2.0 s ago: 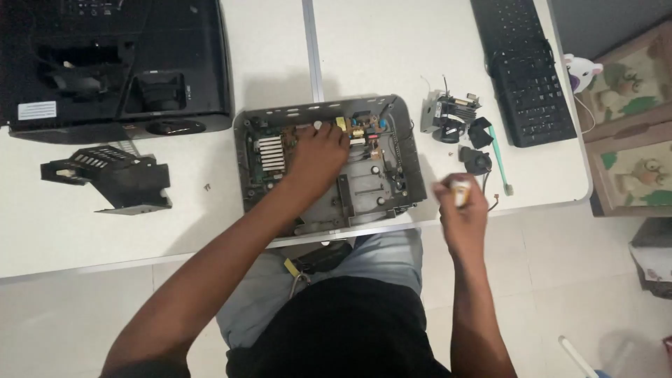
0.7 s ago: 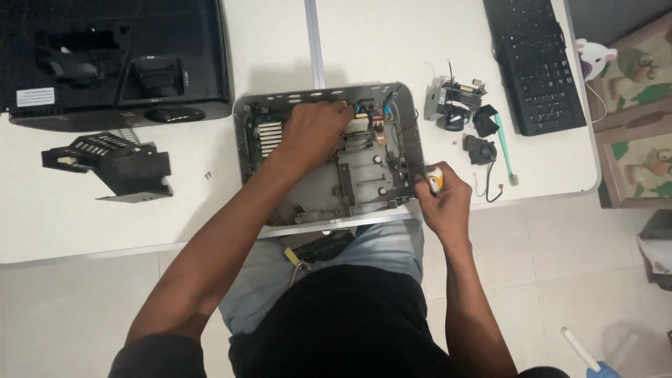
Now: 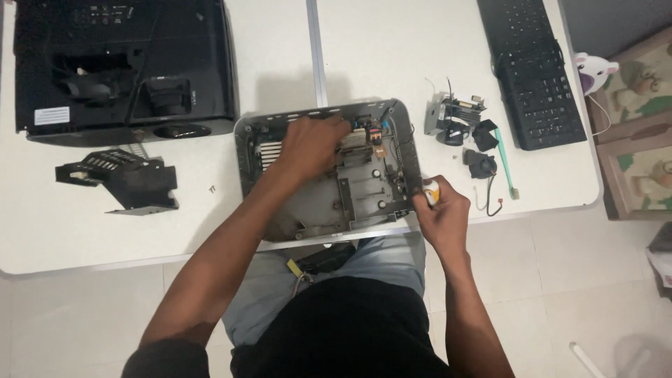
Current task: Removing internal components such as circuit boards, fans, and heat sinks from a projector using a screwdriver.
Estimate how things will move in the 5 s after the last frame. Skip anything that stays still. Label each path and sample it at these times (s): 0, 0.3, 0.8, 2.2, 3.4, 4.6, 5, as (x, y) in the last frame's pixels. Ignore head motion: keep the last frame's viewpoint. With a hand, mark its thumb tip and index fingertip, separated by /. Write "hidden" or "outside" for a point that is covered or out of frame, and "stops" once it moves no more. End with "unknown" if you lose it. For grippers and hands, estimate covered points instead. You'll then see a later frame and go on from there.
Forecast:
orange-handled screwdriver: (430, 192) (431, 192) (432, 194) (433, 202) (432, 216) (383, 204) (382, 200)
green circuit board with heat sink: (269, 155) (269, 158) (266, 157) (298, 195) (305, 170) (217, 164) (282, 157)
brown power supply board: (344, 139) (346, 138) (345, 136) (368, 178) (360, 176) (321, 187) (343, 184)
left hand: (332, 151)/(348, 133) (338, 149)/(347, 132) (339, 140)/(344, 132) (369, 183)/(376, 184) (320, 192)/(290, 125) (158, 182)/(215, 144) (243, 185)/(277, 138)
right hand: (421, 195)/(421, 195) (420, 195)/(421, 195) (420, 195)/(420, 197) (398, 195)/(413, 169) (410, 212)/(411, 187) (369, 195)/(355, 185) (377, 206)/(356, 189)

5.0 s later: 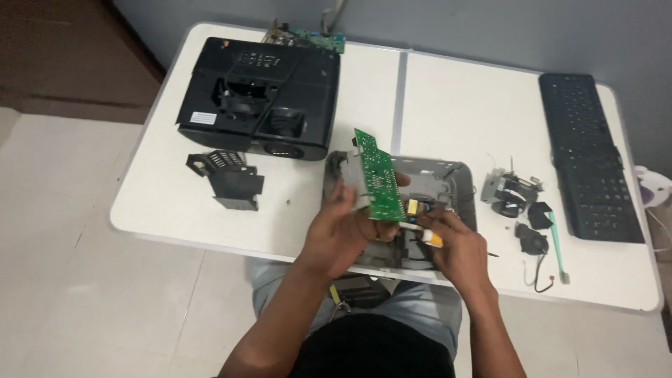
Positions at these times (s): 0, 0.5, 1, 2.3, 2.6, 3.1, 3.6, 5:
orange-handled screwdriver: (438, 240) (468, 252) (499, 279) (490, 267) (488, 269) (506, 255) (533, 262) (537, 221)
green circuit board with heat sink: (376, 176) (421, 200) (442, 214) (465, 218) (463, 220) (426, 185) (364, 183) (371, 182)
brown power supply board: (410, 216) (438, 229) (411, 213) stops
left hand: (351, 187)/(379, 160) (426, 233)/(408, 171) (458, 253)/(425, 182) (463, 259)/(452, 193) (460, 253)/(451, 194) (424, 219)/(414, 157) (369, 202)/(362, 164) (378, 207)/(383, 161)
right hand: (432, 245)/(416, 225) (441, 240)/(443, 222) (468, 255)/(472, 226) (480, 249)/(492, 248) (478, 253)/(492, 251) (484, 234)/(472, 208) (505, 239)/(515, 233) (521, 204)/(517, 213)

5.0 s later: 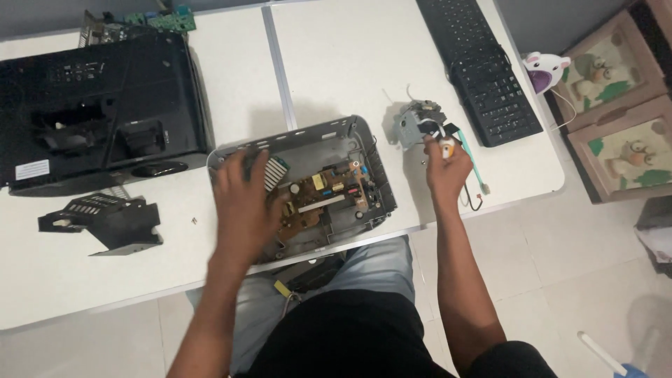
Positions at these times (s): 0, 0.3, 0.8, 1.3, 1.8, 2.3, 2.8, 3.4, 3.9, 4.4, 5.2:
orange-handled screwdriver: (446, 151) (441, 179) (441, 205) (445, 215) (449, 221) (457, 228) (395, 262) (378, 244) (418, 238) (401, 242) (396, 240)
green circuit board with heat sink: (271, 172) (257, 179) stops
brown power supply board: (320, 196) (330, 195) (323, 193) (321, 185) (321, 160) (320, 163) (276, 187) stops
metal optical assembly with finned heat sink: (420, 124) (411, 139) (414, 164) (416, 170) (417, 179) (417, 184) (324, 209) (279, 232) (290, 239) (298, 249) (299, 250)
left hand: (283, 199)/(265, 151) (331, 226)/(321, 172) (317, 204)/(320, 171) (313, 197)/(321, 170) (320, 183)/(318, 151) (333, 185)/(317, 154) (334, 228)/(321, 180) (261, 225)/(277, 168) (275, 210)/(296, 178) (293, 216)/(313, 186) (297, 216)/(318, 189)
right hand: (427, 139)/(427, 150) (428, 155)/(422, 163) (430, 183)/(428, 183) (436, 190)/(434, 191) (438, 199)/(434, 200) (441, 207)/(441, 209) (360, 235)/(379, 217) (345, 243)/(356, 219) (501, 218)/(438, 250) (473, 224)/(413, 251) (462, 215)/(408, 250)

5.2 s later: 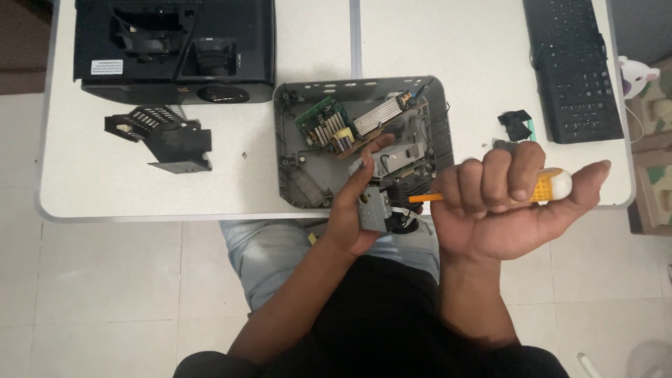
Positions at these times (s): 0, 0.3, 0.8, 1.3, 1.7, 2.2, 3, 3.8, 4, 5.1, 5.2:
orange-handled screwdriver: (502, 191) (492, 184) (454, 207) (449, 206) (439, 189) (440, 185) (445, 177) (445, 168) (447, 170) (438, 172) (440, 170)
metal optical assembly with finned heat sink: (388, 184) (376, 183) (351, 174) (347, 171) (347, 166) (357, 160) (358, 151) (359, 146) (362, 146) (372, 137) (372, 134)
left hand: (372, 158)/(394, 137) (362, 160)/(372, 135) (313, 188)/(346, 125) (308, 159)/(343, 127) (319, 134)/(342, 116) (339, 129)/(355, 109) (336, 116)/(357, 99) (342, 107)/(361, 98) (344, 104)/(362, 95) (360, 94)/(370, 87) (357, 95)/(370, 86)
right hand: (599, 173)/(514, 203) (578, 163)/(500, 180) (503, 186)/(478, 197) (484, 212)/(483, 202) (471, 190)/(483, 160) (491, 176)/(462, 173) (501, 173)/(479, 155) (507, 173)/(471, 153) (488, 171)/(481, 145) (444, 184)/(441, 160) (430, 178)/(435, 158)

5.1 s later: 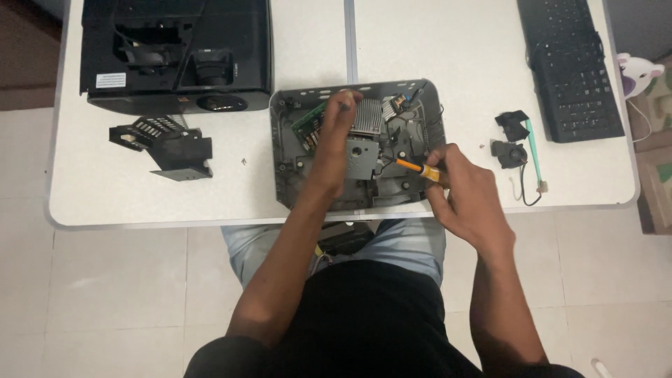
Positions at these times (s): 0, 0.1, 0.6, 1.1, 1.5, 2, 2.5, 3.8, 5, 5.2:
orange-handled screwdriver: (430, 173) (432, 171) (421, 177) (431, 168) (436, 165) (434, 167) (433, 156) (410, 181) (438, 196) (421, 220)
metal optical assembly with finned heat sink: (363, 140) (363, 137) (371, 143) (373, 148) (373, 149) (370, 148) (369, 146) (320, 238) (349, 167) (346, 165)
left hand: (349, 98)/(361, 91) (345, 99)/(360, 90) (352, 106)/(366, 94) (355, 113)/(365, 93) (352, 115)/(361, 95) (350, 115)/(356, 93) (356, 117)/(362, 100) (289, 233)/(318, 206) (305, 179)/(329, 112) (309, 158)/(323, 104)
right hand: (436, 185)/(433, 161) (423, 179)/(427, 160) (390, 157)/(387, 163) (390, 161)/(395, 162) (390, 163)/(397, 158) (385, 167)/(390, 158) (388, 160)/(395, 166) (411, 188)/(401, 177) (401, 203)/(409, 179) (370, 219)/(406, 185)

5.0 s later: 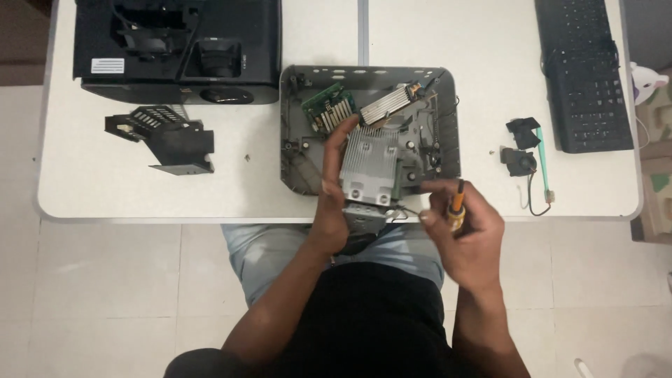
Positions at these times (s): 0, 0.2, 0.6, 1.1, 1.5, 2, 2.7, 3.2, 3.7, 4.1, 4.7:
orange-handled screwdriver: (457, 208) (439, 233) (423, 224) (429, 231) (426, 230) (471, 185) (452, 222) (440, 220) (430, 214) (426, 216) (424, 222)
metal optical assembly with finned heat sink: (370, 176) (367, 174) (369, 161) (364, 165) (368, 163) (356, 158) (386, 210) (392, 186) (357, 178) (357, 179) (353, 184)
left hand: (326, 189)/(349, 116) (331, 168)/(343, 107) (348, 148)/(317, 106) (390, 185)/(330, 118) (395, 188)/(337, 122) (362, 161)/(333, 105) (373, 184)/(389, 165) (363, 145)/(358, 148) (348, 156)/(339, 138) (352, 161)/(356, 146) (351, 160)/(354, 152)
right hand: (418, 213)/(426, 189) (385, 229)/(425, 195) (366, 212)/(415, 172) (386, 212)/(421, 178) (382, 209)/(419, 178) (453, 200)/(465, 180) (404, 237)/(421, 177) (393, 211)/(422, 175) (419, 218)/(422, 200) (412, 219)/(414, 200) (415, 227)/(412, 206)

